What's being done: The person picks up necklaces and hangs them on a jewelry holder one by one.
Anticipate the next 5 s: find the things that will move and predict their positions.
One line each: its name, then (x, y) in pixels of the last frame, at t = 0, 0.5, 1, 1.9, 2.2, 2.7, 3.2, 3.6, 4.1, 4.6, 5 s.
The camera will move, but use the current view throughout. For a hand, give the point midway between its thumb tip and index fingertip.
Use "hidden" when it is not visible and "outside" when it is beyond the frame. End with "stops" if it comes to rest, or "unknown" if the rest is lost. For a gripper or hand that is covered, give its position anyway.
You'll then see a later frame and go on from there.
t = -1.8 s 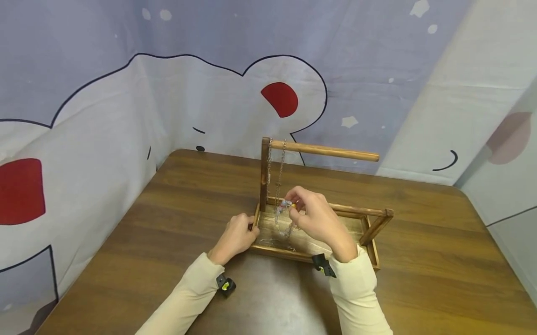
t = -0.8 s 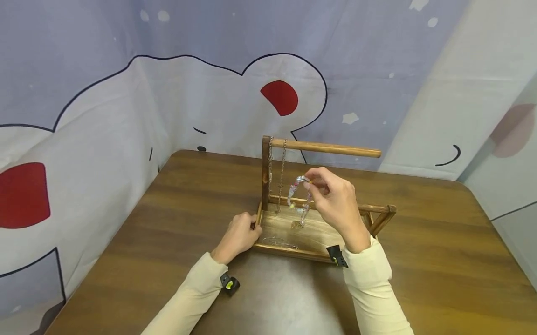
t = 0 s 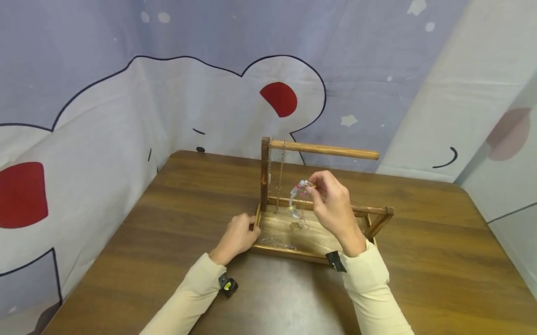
colorful beaded bracelet: (300, 199) (313, 199) (337, 187) (373, 178) (372, 169) (356, 169) (330, 168) (315, 165) (301, 167) stops
right hand: (305, 184) (314, 181) (338, 171) (382, 154) (379, 146) (362, 145) (335, 142) (315, 144) (301, 154) (291, 186) (273, 226)

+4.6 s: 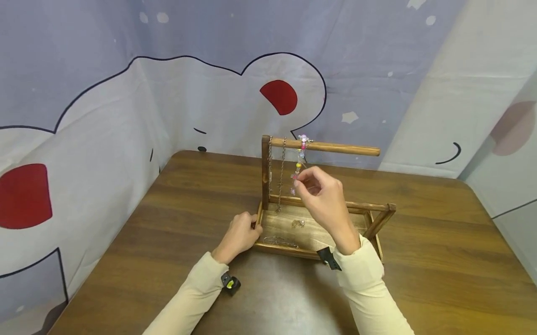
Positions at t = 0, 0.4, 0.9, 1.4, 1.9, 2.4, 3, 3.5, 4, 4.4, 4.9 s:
thin silver chain necklace: (279, 242) (279, 242) (272, 240) (276, 239) (282, 235) (280, 231) (290, 213) (304, 197) (321, 188) (345, 178) (381, 169)
right hand: (292, 183) (274, 224) (275, 239) (278, 235) (277, 226) (280, 214) (288, 195) (303, 173) (321, 162) (347, 153) (381, 142)

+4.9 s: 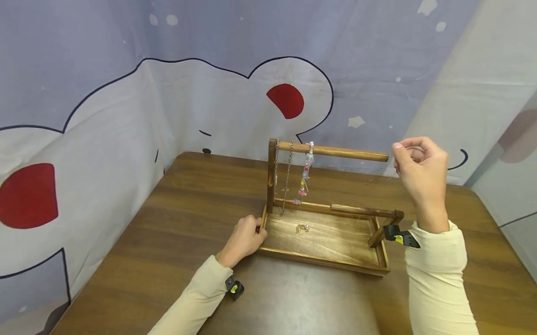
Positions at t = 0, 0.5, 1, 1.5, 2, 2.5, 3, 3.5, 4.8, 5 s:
thin silver chain necklace: (389, 175) (383, 171) (356, 171) (333, 172) (325, 172) stops
right hand: (390, 148) (385, 144) (362, 144) (340, 145) (325, 152) (299, 201) (302, 233) (299, 235) (303, 220) (301, 216)

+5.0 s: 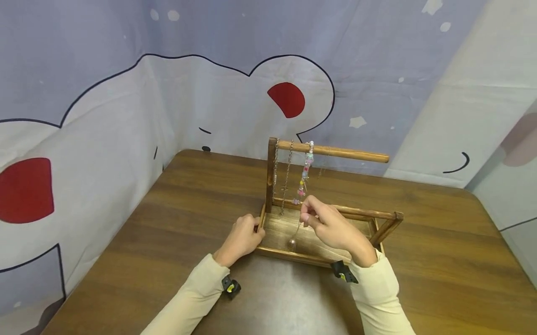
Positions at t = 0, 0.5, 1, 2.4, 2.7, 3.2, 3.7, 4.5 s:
gold necklace with pearl pendant: (296, 234) (300, 230) (304, 229) (343, 195) (357, 189) (384, 184) (382, 185) (360, 188)
right hand: (299, 216) (301, 208) (304, 204) (346, 165) (364, 157) (393, 151) (395, 151) (368, 151)

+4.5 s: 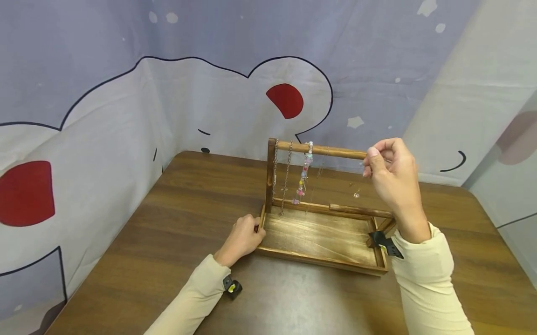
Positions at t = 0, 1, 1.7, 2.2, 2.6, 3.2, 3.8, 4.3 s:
gold necklace with pearl pendant: (359, 187) (355, 186) (382, 180) (379, 176) (375, 178) (364, 180) (339, 184) (331, 188)
right hand: (366, 151) (362, 150) (394, 147) (388, 144) (383, 144) (366, 146) (346, 158) unknown

